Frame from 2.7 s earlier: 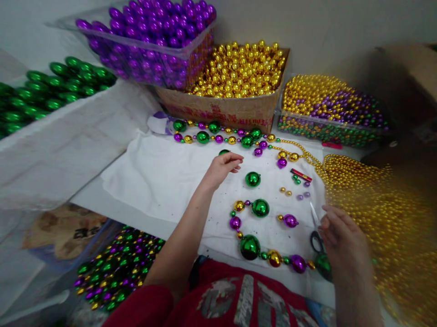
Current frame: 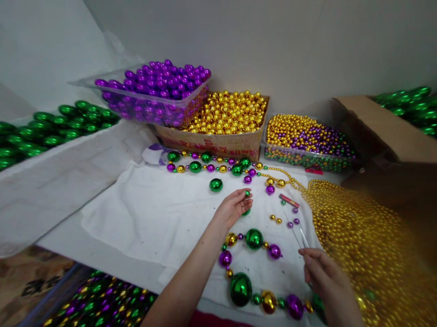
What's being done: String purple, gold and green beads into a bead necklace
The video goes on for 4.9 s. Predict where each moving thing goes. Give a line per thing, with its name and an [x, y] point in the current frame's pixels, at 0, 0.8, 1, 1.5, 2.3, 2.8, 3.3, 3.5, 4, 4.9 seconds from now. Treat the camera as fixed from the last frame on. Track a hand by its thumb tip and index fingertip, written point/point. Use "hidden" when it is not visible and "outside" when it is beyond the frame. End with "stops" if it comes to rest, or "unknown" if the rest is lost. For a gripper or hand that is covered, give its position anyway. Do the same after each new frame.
purple, gold and green bead necklace: [240, 289] [240, 289] [240, 289] [240, 289] [245, 290] [248, 285] [248, 277] [249, 276] [249, 276] [250, 284]
long thin beading needle: [293, 230] [302, 181] [298, 180] [292, 182] [270, 206] [267, 213] [264, 219] stops
small green bead: [247, 193] [271, 215] [271, 216] [270, 219] [268, 224] stops
left hand: [247, 194]/[249, 191] [270, 217]/[275, 217] [270, 219]/[275, 220] [268, 220]/[275, 217] [242, 280]/[245, 267] [250, 305]/[260, 277] [253, 302]/[258, 268] [254, 300]/[258, 266] [255, 300]/[259, 266] [254, 313]/[258, 273]
right hand: [306, 254]/[301, 253] [327, 230]/[326, 227] [326, 232]/[325, 228] [323, 235]/[321, 230] [289, 233]/[287, 232] [291, 253]/[284, 245] [282, 305]/[276, 287] [284, 305]/[279, 288] [283, 298]/[281, 293] [271, 311]/[268, 289]

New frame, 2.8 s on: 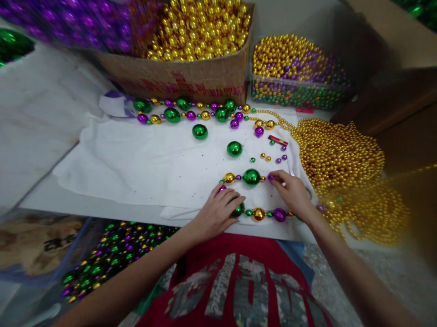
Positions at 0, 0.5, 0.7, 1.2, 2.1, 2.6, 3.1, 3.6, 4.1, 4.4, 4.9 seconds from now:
left hand: [240, 221]/[247, 201] [242, 218]/[245, 195] [243, 217]/[245, 194] [243, 217]/[246, 194] [243, 224]/[245, 198] [241, 224]/[244, 198] [241, 214]/[246, 194] [240, 213]/[246, 194] [272, 219]/[272, 211] [271, 214]/[271, 211] [270, 219]/[268, 215]
right hand: [274, 181]/[269, 176] [267, 217]/[262, 207] [268, 217]/[264, 207] [268, 214]/[265, 210] [257, 223]/[255, 209] [254, 219]/[249, 211] [308, 201]/[303, 192] [278, 219]/[273, 207] [279, 216]/[274, 204] [280, 216]/[273, 205] [276, 215]/[272, 216]

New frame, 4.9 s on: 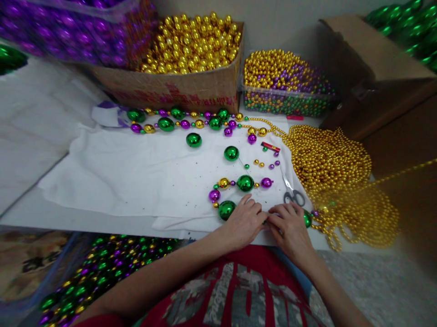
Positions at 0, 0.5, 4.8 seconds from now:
purple, gold and green bead necklace: [227, 210] [204, 217] [246, 192]
left hand: [265, 227]/[263, 223] [240, 226]/[237, 229] [290, 187]/[290, 194]
right hand: [271, 222]/[268, 224] [297, 212]/[290, 213] [343, 171]/[349, 168]

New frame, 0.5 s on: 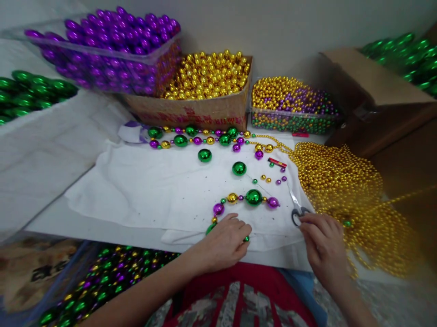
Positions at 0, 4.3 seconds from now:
purple, gold and green bead necklace: [213, 231] [255, 206]
left hand: [248, 241]/[245, 244] [298, 204]/[298, 211]
right hand: [307, 229]/[299, 230] [350, 190]/[355, 188]

